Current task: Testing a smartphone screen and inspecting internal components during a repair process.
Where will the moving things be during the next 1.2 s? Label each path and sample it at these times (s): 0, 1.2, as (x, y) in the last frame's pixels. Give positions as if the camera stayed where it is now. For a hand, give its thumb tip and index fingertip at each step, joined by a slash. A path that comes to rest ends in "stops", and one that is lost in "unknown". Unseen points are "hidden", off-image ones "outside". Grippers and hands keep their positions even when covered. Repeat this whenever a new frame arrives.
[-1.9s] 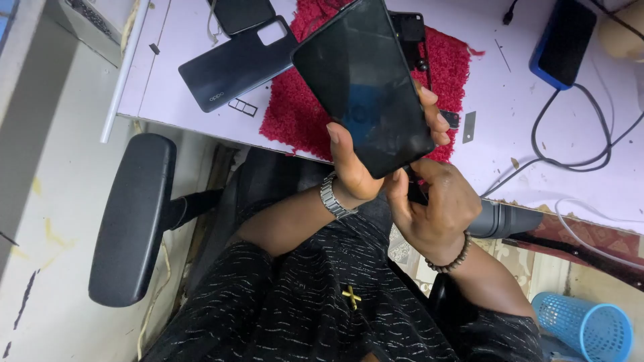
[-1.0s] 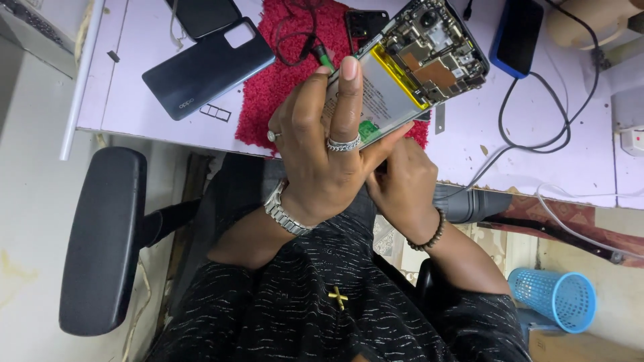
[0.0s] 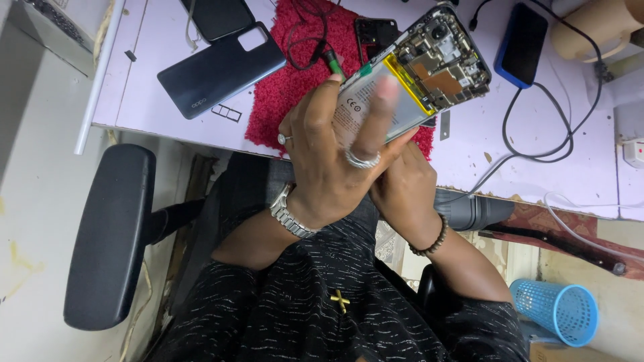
smartphone with exposed internals: (408, 80) (349, 86)
left hand: (422, 120)/(382, 92) (305, 76)/(377, 62)
right hand: (376, 155)/(383, 152) (377, 160)/(374, 179)

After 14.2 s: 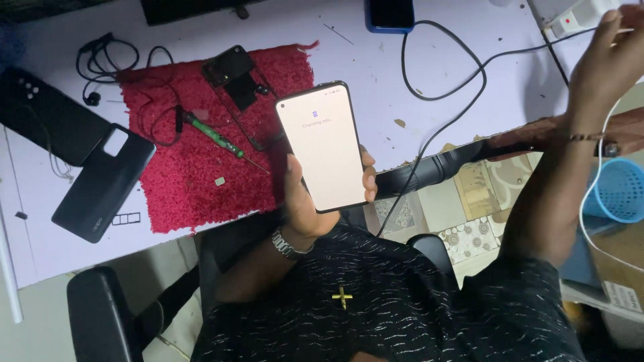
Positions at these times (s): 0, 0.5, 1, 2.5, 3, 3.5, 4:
smartphone with exposed internals: (323, 147) (194, 145) (162, 159) (174, 162) (167, 165) (189, 146) (175, 157)
left hand: (288, 156)/(354, 140) (174, 177)/(223, 109) (141, 197)/(176, 128) (150, 197)/(188, 128) (147, 197)/(192, 133) (166, 182)/(217, 126) (153, 191)/(198, 129)
right hand: (619, 14)/(617, 11) (359, 152)/(361, 141) (311, 257)/(235, 231) (368, 275)/(291, 260) (287, 195)/(250, 170) (291, 229)/(233, 189) (296, 213)/(246, 173)

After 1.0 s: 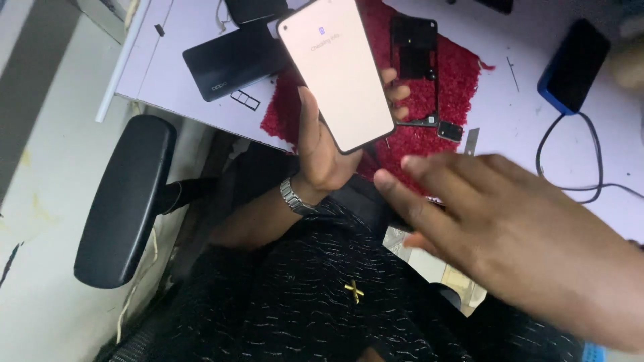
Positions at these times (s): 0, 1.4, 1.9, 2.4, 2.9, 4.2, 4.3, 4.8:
smartphone with exposed internals: (336, 72) (339, 82) (337, 81) (369, 78) (350, 79) stops
left hand: (298, 92)/(363, 55) (304, 98)/(367, 62) (303, 95)/(375, 70) (330, 94)/(399, 79) (313, 94)/(383, 69) stops
right hand: (427, 245)/(386, 180) (483, 295)/(436, 239) (402, 177)/(398, 135) (383, 208)/(363, 140) (411, 198)/(391, 135) (403, 203)/(384, 144) (401, 200)/(385, 142) (381, 203)/(360, 145)

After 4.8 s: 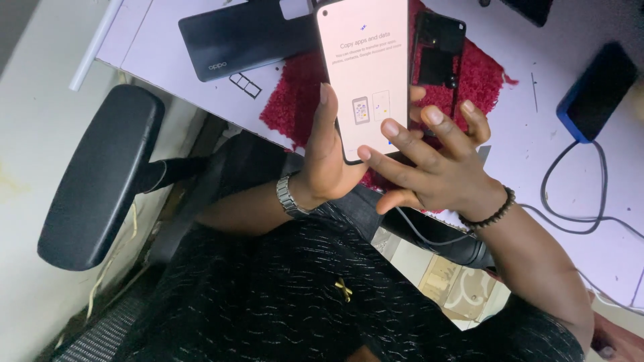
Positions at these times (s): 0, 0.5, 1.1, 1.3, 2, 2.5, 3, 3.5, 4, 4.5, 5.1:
left hand: (320, 88)/(403, 70) (322, 87)/(396, 60) (319, 89)/(398, 66) (319, 89)/(396, 64) (318, 89)/(400, 69) (322, 87)/(398, 65) (323, 86)/(397, 60) (324, 84)/(398, 60) (324, 85)/(398, 60) (324, 86)/(395, 58) (317, 87)/(397, 68)
right hand: (377, 216)/(363, 152) (416, 210)/(403, 134) (423, 212)/(405, 142) (424, 221)/(402, 146) (408, 201)/(404, 142) (412, 180)/(411, 136) (416, 164)/(413, 132) (415, 149)/(413, 130) (416, 147)/(413, 131) (417, 146)/(414, 134) (424, 141)/(424, 124)

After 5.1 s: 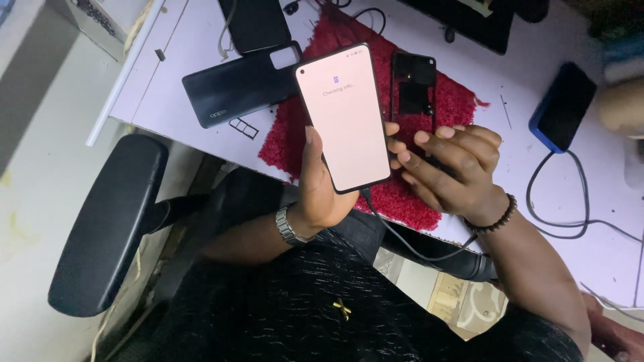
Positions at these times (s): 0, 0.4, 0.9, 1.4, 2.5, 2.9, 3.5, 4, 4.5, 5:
smartphone with exposed internals: (344, 118) (344, 119) (339, 117) (342, 117) (353, 117) (350, 116) (347, 116) (374, 137) (372, 140) (359, 141)
left hand: (307, 129)/(376, 107) (304, 128)/(370, 107) (302, 130)/(364, 101) (306, 127)/(367, 100) (314, 125)/(372, 102) (311, 127)/(372, 106) (309, 125)/(370, 106) (334, 150)/(408, 134) (335, 181)/(389, 123) (313, 154)/(393, 134)
right hand: (407, 168)/(405, 153) (408, 171)/(405, 153) (419, 156)/(419, 140) (424, 152)/(421, 136) (419, 152)/(413, 134) (426, 156)/(432, 167) (426, 144)/(434, 166) (443, 148)/(440, 165) (436, 140)/(439, 164) (435, 144)/(438, 167)

